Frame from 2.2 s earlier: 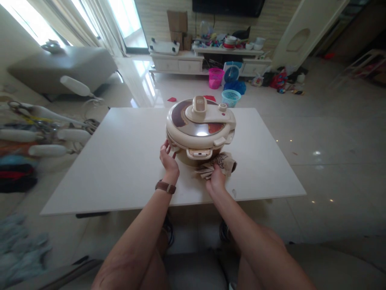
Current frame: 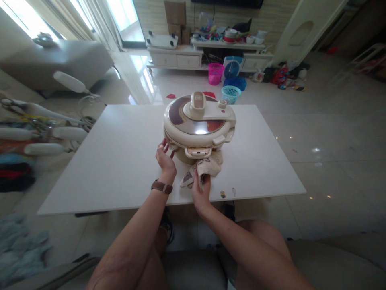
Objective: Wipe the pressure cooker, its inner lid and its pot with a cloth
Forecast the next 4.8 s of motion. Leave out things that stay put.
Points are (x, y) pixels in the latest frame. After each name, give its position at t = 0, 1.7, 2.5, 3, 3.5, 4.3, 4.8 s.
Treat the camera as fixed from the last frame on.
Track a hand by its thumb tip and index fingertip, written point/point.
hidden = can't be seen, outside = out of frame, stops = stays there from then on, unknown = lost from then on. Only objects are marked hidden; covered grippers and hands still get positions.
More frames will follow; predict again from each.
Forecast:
beige patterned cloth: (204, 168) (227, 153) (233, 151) (222, 157) (228, 152) (238, 143) (238, 144)
left hand: (161, 146)/(166, 139) (161, 146)/(165, 138) (160, 144)/(166, 138) (160, 145)/(166, 138) (160, 145)/(166, 138) (174, 149)/(169, 141) (198, 160)/(176, 145)
right hand: (195, 173)/(195, 169) (223, 153)/(223, 150) (227, 151)/(229, 148) (217, 158)/(222, 153) unknown

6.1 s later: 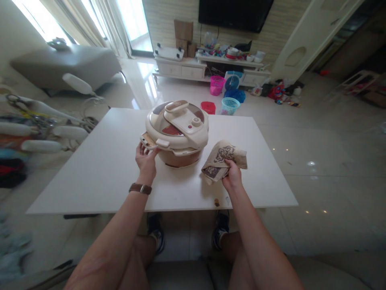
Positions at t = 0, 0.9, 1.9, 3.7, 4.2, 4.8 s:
cream and brown pressure cooker: (179, 133) (176, 132) (173, 144) (204, 138) stops
beige patterned cloth: (223, 160) (217, 158) (219, 159) (204, 182) (131, 150) (180, 135)
left hand: (160, 146)/(146, 140) (186, 148)/(189, 155) (148, 163)/(146, 147) (193, 177)/(200, 173) (123, 150)/(125, 142) (193, 153)/(195, 135)
right hand: (224, 160)/(226, 155) (219, 158)/(220, 153) (222, 158)/(223, 153) (226, 179)/(225, 174) (238, 170)/(234, 169) (231, 170)/(227, 170)

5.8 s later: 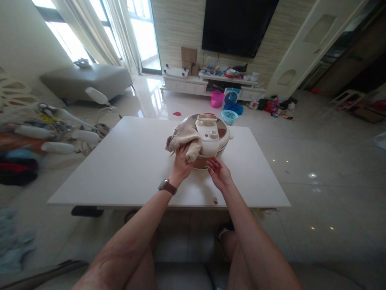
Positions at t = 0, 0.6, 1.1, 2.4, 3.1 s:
beige patterned cloth: (184, 140) (182, 139) (196, 137) (171, 145) (153, 154)
left hand: (196, 155)/(194, 142) (193, 147)/(189, 137) (209, 149)/(212, 135) (170, 142)/(170, 141) (150, 147)/(150, 147)
right hand: (214, 157)/(214, 158) (211, 155)/(213, 161) (210, 163)/(212, 168) (224, 156)/(230, 154) (213, 142)/(223, 138)

